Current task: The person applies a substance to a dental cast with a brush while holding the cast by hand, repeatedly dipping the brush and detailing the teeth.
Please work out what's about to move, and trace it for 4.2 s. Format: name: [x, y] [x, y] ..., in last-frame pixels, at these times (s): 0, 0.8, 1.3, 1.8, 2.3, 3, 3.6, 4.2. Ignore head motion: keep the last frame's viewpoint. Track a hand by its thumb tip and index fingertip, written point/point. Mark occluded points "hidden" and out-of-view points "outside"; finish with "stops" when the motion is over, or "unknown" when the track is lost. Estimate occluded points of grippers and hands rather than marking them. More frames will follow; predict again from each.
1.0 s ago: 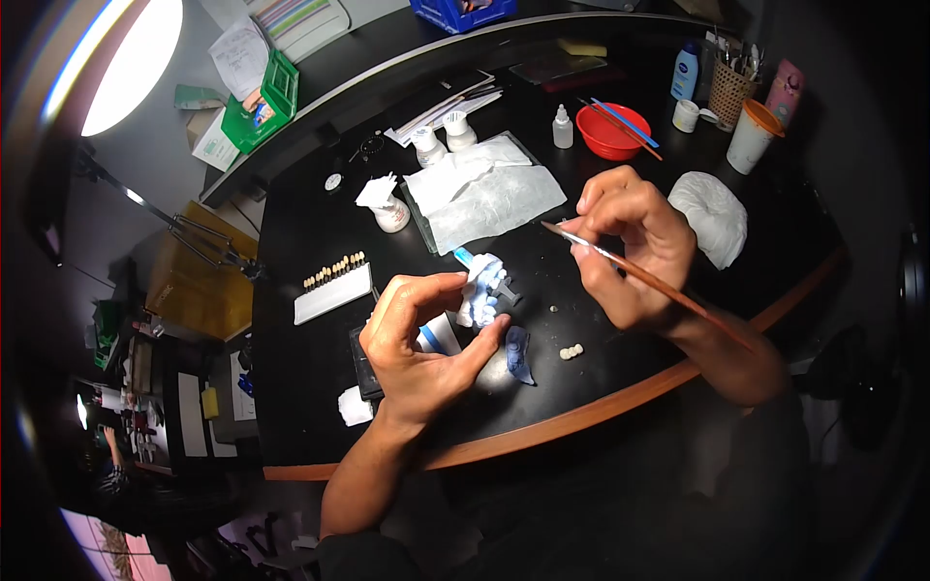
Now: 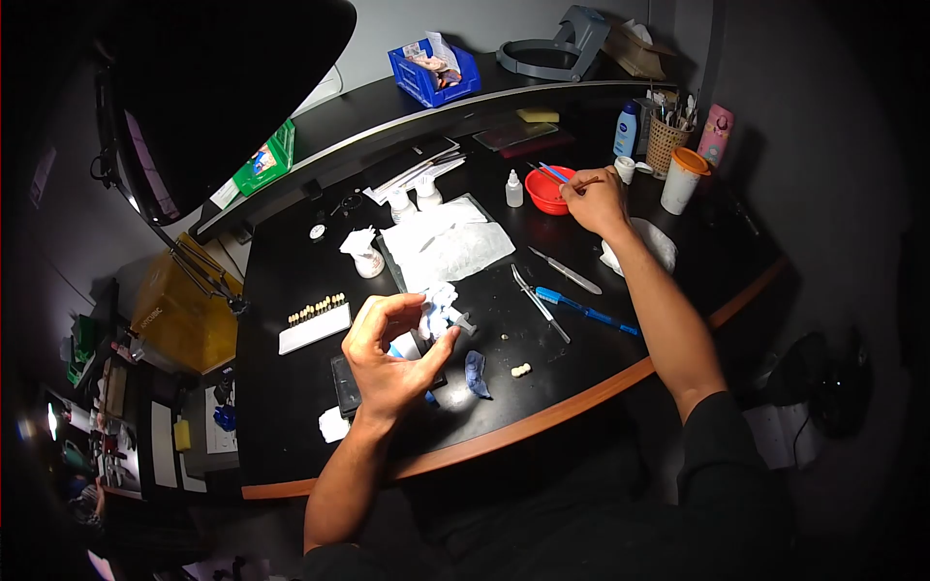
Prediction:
white and blue dental cast: [439, 308] [441, 308] [429, 279] [438, 301] [453, 309] [454, 313] stops
brush with brown wooden handle: [586, 183] [660, 194] [611, 194] [515, 327] [521, 341] stops
left hand: [450, 331]/[421, 299] [451, 328]/[423, 298] [445, 303]/[418, 252] [451, 326]/[428, 282] [457, 336]/[442, 296] [463, 342]/[443, 298] stops
right hand: [564, 185]/[569, 190] [647, 184]/[652, 194] [582, 183]/[587, 181] [482, 318]/[475, 308] [491, 333]/[482, 326] stops

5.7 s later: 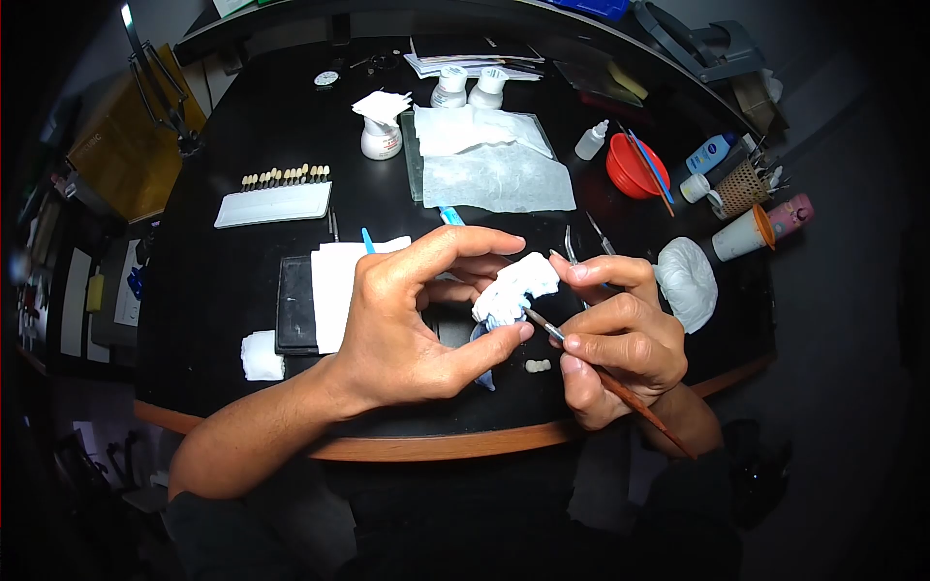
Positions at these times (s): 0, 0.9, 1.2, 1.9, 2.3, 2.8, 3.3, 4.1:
brush with brown wooden handle: [610, 382] [610, 380] [613, 384] [613, 381] [617, 377] [619, 376] [619, 370] [637, 336]
right hand: [567, 347]/[565, 342] [568, 344]/[568, 342] [572, 351]/[571, 347] [574, 347]/[571, 343] [577, 346]/[572, 339] [577, 346]/[575, 339] [572, 344]/[571, 337] [583, 325]/[582, 321]

